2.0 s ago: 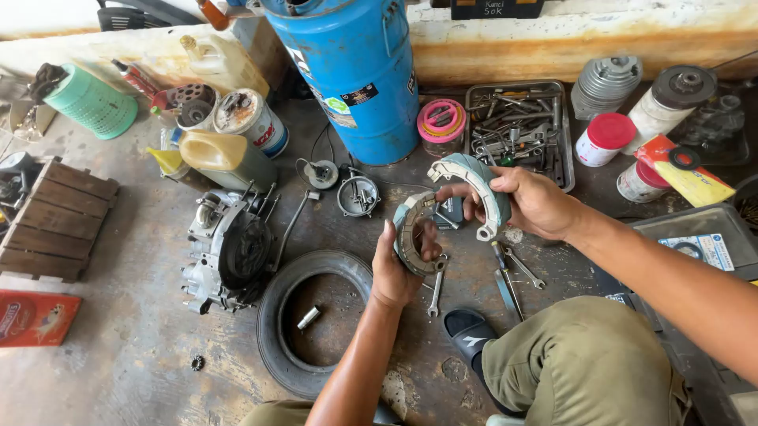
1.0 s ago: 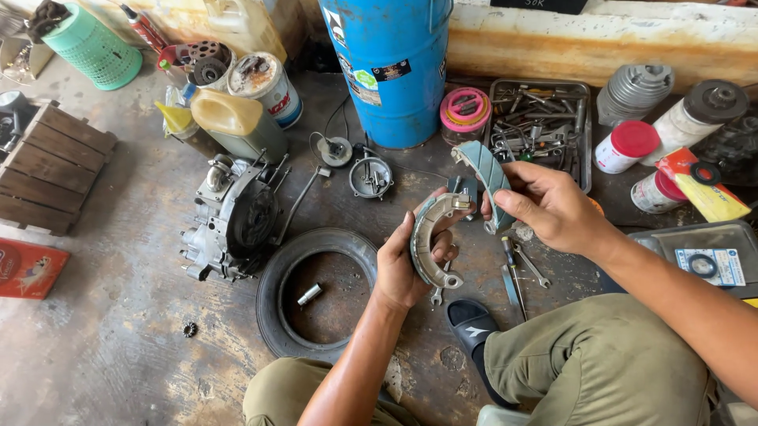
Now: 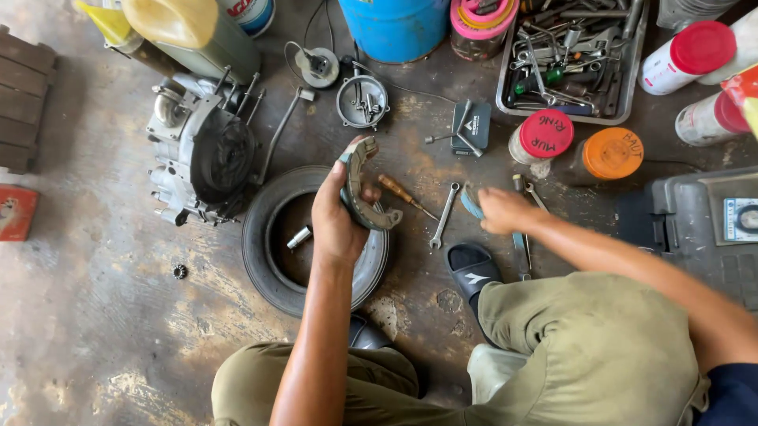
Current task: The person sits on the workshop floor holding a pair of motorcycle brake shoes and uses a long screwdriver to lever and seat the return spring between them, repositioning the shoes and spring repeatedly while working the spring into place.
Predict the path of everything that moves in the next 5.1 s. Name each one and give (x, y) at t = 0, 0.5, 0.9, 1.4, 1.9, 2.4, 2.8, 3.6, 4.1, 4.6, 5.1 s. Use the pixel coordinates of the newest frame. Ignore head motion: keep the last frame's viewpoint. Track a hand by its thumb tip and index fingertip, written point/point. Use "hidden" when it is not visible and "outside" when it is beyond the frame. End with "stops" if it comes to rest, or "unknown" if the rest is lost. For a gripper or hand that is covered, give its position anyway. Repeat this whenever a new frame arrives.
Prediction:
worn grey brake shoe: (355, 193) (352, 178) (251, 190) (376, 192) (393, 201) (404, 190) (432, 194) (463, 203) (416, 153) (423, 165) (402, 172)
brake shoe with grooved blue-green lining: (471, 202) (461, 213) (468, 220) stops
left hand: (337, 169)/(352, 137) (335, 159)/(343, 123) (197, 170)/(215, 133) (358, 159)/(381, 143) (378, 169)/(396, 154) (369, 174)/(384, 152) (396, 183)/(411, 164) (425, 186)/(450, 183) (391, 148)/(399, 138) (401, 159)/(406, 158) (381, 175)/(387, 164)
right hand: (485, 223)/(487, 202) (468, 227)/(468, 212) (494, 175)/(491, 165) (509, 164)/(506, 160) (490, 218)/(490, 209) (471, 226)/(471, 216) (472, 194)/(458, 181) (492, 188)/(488, 179) (451, 135)/(445, 128) (439, 147)/(437, 146) (531, 179)/(523, 172)

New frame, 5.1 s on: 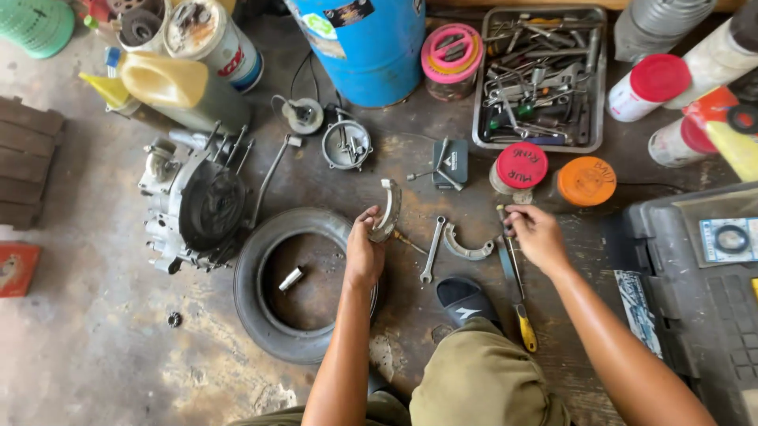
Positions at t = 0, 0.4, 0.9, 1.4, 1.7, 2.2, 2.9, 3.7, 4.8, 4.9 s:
worn grey brake shoe: (390, 214) (383, 222) (388, 225) (371, 224) (379, 221) (402, 216) (444, 219) (447, 233) (423, 252) (426, 251)
long screwdriver with black and yellow handle: (520, 296) (520, 296) (520, 296) (520, 296) (520, 296) (520, 296) (606, 183) (604, 283) (557, 345) (547, 363)
left hand: (370, 218)/(376, 207) (378, 235)/(380, 218) (381, 245)/(377, 210) (361, 230)/(355, 211) (368, 224)/(364, 208) (390, 220)/(388, 202) (424, 219)/(433, 201) (437, 261)/(440, 211) (411, 282)/(416, 235) (412, 280)/(420, 231)
right hand: (515, 215)/(507, 209) (492, 240)/(485, 232) (466, 271)/(465, 248) (469, 270)/(471, 258) (471, 270)/(467, 267) (513, 273)/(517, 275) (536, 224)/(547, 206) (476, 269)/(486, 270) (458, 294)/(469, 294) (456, 298)/(470, 307)

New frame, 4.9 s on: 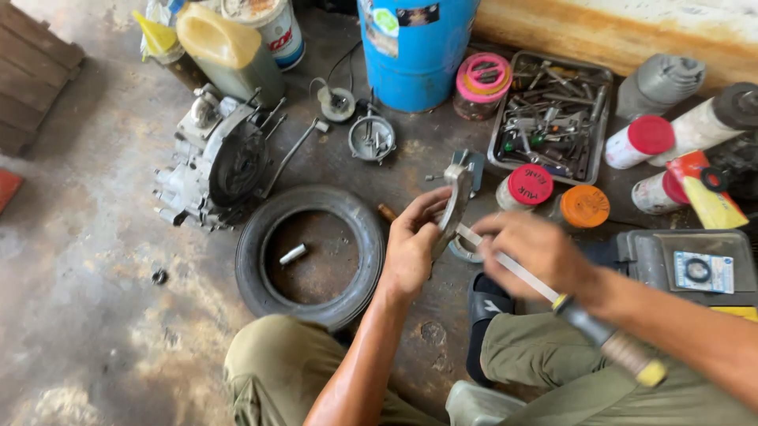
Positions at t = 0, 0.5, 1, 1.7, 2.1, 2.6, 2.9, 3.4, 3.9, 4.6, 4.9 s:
worn grey brake shoe: (455, 208) (447, 204) (445, 179) (498, 224) (483, 220) (485, 200) (479, 209) (482, 215) stops
long screwdriver with black and yellow handle: (559, 302) (529, 304) (540, 185) (636, 244) (603, 227) (607, 272) (601, 275) (595, 295) (600, 297) (591, 306) (587, 308)
left hand: (437, 233)/(452, 190) (429, 232)/(445, 190) (439, 201)/(437, 166) (483, 255)/(488, 207) (476, 243)/(483, 213) (466, 226)/(487, 187) (458, 233)/(482, 191) (462, 245)/(484, 208) stops
right hand: (483, 244)/(493, 255) (459, 258)/(470, 256) (468, 208)/(474, 204) (525, 256)/(521, 250) (505, 249)/(504, 244) (509, 235)/(504, 226) (507, 235)/(504, 231) (504, 253)/(499, 247) (508, 253)/(502, 248) (503, 261)/(496, 254) (499, 264)/(492, 257)

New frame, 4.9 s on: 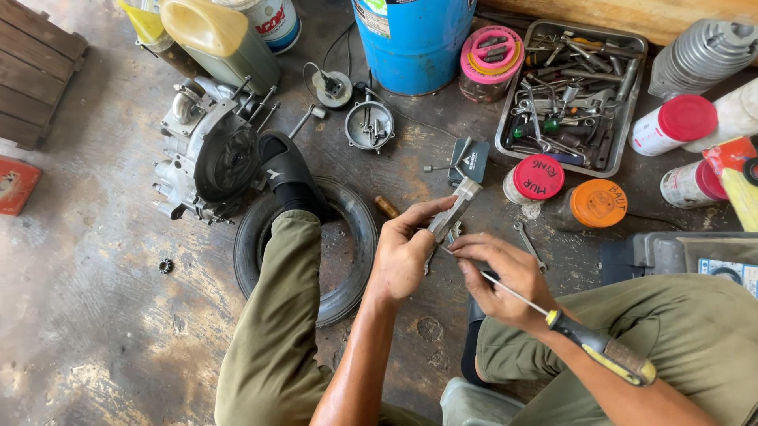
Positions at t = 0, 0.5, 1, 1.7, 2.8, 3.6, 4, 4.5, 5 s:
worn grey brake shoe: (450, 215) (446, 216) (448, 217) (446, 219) (445, 220) (446, 219) (446, 218) (444, 216) (435, 213)
long screwdriver with black and yellow handle: (552, 317) (556, 311) (563, 307) (559, 311) (559, 310) (558, 315) (558, 313) (552, 316) (592, 298)
left hand: (428, 245)/(454, 206) (428, 245)/(455, 200) (427, 243)/(453, 199) (425, 245)/(451, 203) (426, 245)/(452, 201) (426, 249)/(452, 206) (425, 247)/(452, 207) (425, 243)/(450, 196) (417, 239)/(431, 193)
right hand: (462, 264)/(457, 255) (467, 255)/(462, 249) (476, 248)/(471, 242) (470, 254)/(467, 246) (467, 260)/(460, 254) (473, 254)/(468, 246) (471, 252)/(466, 244) (462, 262)/(455, 254) (505, 233)/(498, 215)

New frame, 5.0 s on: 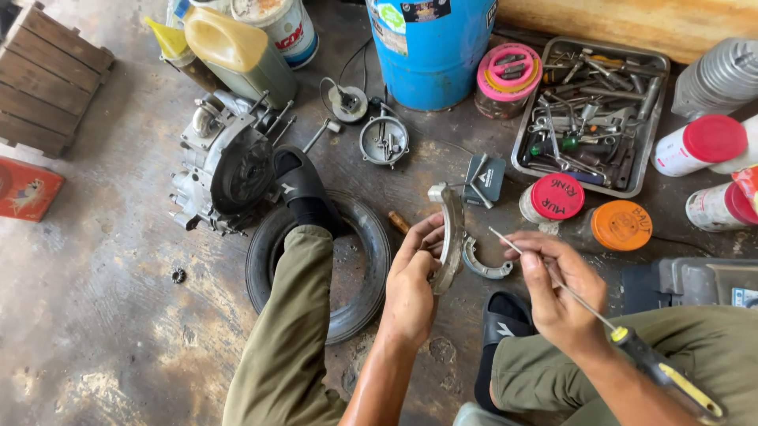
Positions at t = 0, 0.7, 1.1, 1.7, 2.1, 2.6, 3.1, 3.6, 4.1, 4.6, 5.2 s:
long screwdriver with black and yellow handle: (617, 334) (571, 345) (570, 344) (565, 353) (564, 354) (576, 345) (577, 345) (576, 344) (573, 353) (587, 333) (581, 336)
left hand: (433, 264)/(447, 218) (436, 270)/(455, 223) (434, 269)/(454, 227) (436, 269)/(458, 224) (439, 273)/(462, 226) (435, 272)/(457, 226) (436, 273)/(459, 228) (436, 272)/(459, 227) (435, 272)/(453, 228) stops
right hand: (524, 261)/(516, 242) (478, 288)/(469, 279) (478, 285)/(472, 278) (478, 288)/(468, 279) (473, 294)/(466, 284) (483, 285)/(475, 274) (485, 281)/(477, 273) (483, 285)/(476, 278) (481, 288)/(474, 281) (489, 280)/(480, 277) (483, 282)/(476, 279)

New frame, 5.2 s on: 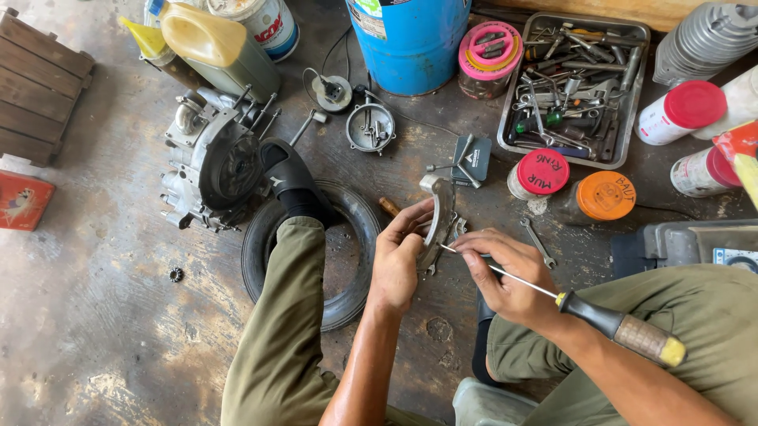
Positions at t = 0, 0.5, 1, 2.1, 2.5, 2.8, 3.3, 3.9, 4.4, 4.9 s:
long screwdriver with black and yellow handle: (561, 299) (559, 310) (559, 313) (558, 318) (556, 325) (556, 330) (554, 332) (550, 343) (547, 349) (555, 347)
left hand: (420, 247)/(434, 200) (420, 247)/(432, 201) (420, 248)/(436, 205) (420, 252)/(443, 208) (421, 253)/(445, 214) (422, 252)/(447, 213) (422, 253)/(448, 213) (418, 253)/(442, 212) (422, 254)/(447, 211) (416, 250)/(439, 210)
right hand: (465, 254)/(459, 251) (468, 255)/(460, 253) (466, 264)/(456, 260) (467, 263)/(456, 258) (466, 266)/(455, 259) (472, 262)/(463, 253) (469, 264)/(460, 257) (460, 281)/(450, 271) (461, 279)/(451, 270) (462, 285)/(453, 276)

